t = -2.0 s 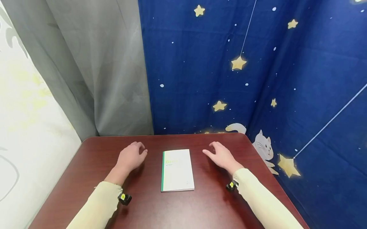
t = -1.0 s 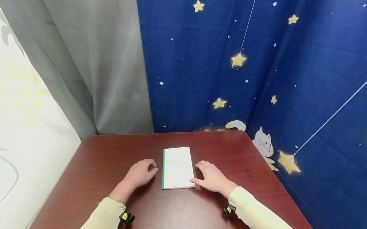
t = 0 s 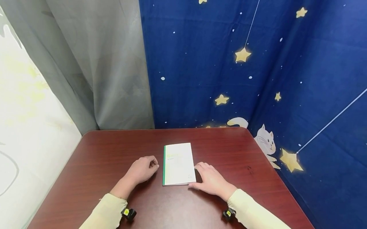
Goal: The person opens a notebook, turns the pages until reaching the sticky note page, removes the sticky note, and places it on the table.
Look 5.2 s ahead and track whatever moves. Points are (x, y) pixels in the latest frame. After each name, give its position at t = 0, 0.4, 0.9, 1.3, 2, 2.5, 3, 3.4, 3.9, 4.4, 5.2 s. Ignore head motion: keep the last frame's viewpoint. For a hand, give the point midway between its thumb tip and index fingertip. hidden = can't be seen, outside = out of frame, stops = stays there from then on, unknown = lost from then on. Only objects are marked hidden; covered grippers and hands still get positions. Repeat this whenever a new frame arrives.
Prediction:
white notebook with green spine: (178, 164) (178, 163) (178, 163) (178, 164) (176, 164) (176, 164) (175, 164) (173, 165) (170, 164) (165, 164) (164, 165)
left hand: (153, 167) (155, 166) (158, 163) (162, 162) (167, 157) (169, 154) (167, 154) (162, 151) (151, 153) (142, 160) (145, 170)
right hand: (188, 179) (188, 177) (187, 173) (182, 170) (173, 166) (167, 166) (168, 166) (175, 166) (182, 166) (186, 167) (187, 170)

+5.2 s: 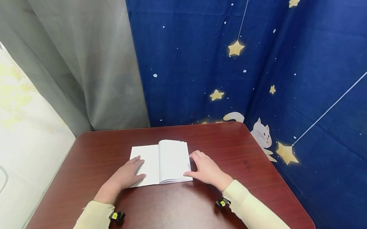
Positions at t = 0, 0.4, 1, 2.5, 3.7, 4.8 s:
left hand: (141, 169) (142, 171) (143, 170) (142, 170) (143, 169) (162, 165)
right hand: (184, 167) (183, 168) (181, 169) (175, 176) (178, 175) (174, 165)

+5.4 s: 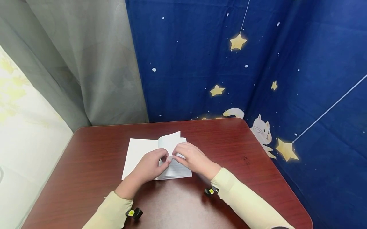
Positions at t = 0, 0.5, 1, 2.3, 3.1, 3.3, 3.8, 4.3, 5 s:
left hand: (165, 162) (160, 162) (149, 162) (120, 171) (118, 179) (119, 180) (132, 167) (149, 159) (151, 166)
right hand: (169, 157) (174, 151) (173, 158) unknown

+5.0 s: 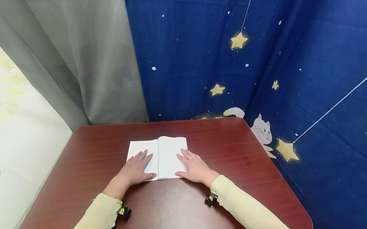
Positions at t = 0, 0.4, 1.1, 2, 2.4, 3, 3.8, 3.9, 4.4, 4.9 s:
right hand: (173, 164) (172, 165) (171, 171) (173, 175) (176, 171) (175, 169) (168, 162) (167, 161) (165, 160) (168, 152)

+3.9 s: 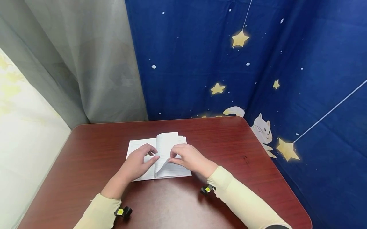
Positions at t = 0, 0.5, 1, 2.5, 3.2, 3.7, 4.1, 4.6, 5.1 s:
left hand: (154, 156) (163, 163) (157, 162) (136, 164) (120, 173) (115, 179) (121, 175) (149, 159) (152, 163)
right hand: (167, 161) (165, 160) (168, 151) unknown

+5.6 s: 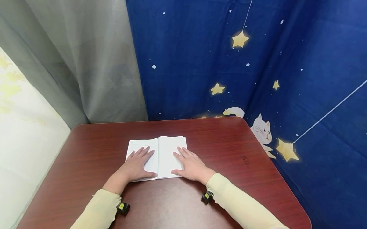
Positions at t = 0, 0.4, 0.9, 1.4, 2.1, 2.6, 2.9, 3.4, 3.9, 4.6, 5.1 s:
right hand: (170, 162) (170, 164) (170, 168) (170, 169) (172, 171) (176, 168) (177, 168) (176, 164) (176, 161) (174, 161) (172, 160)

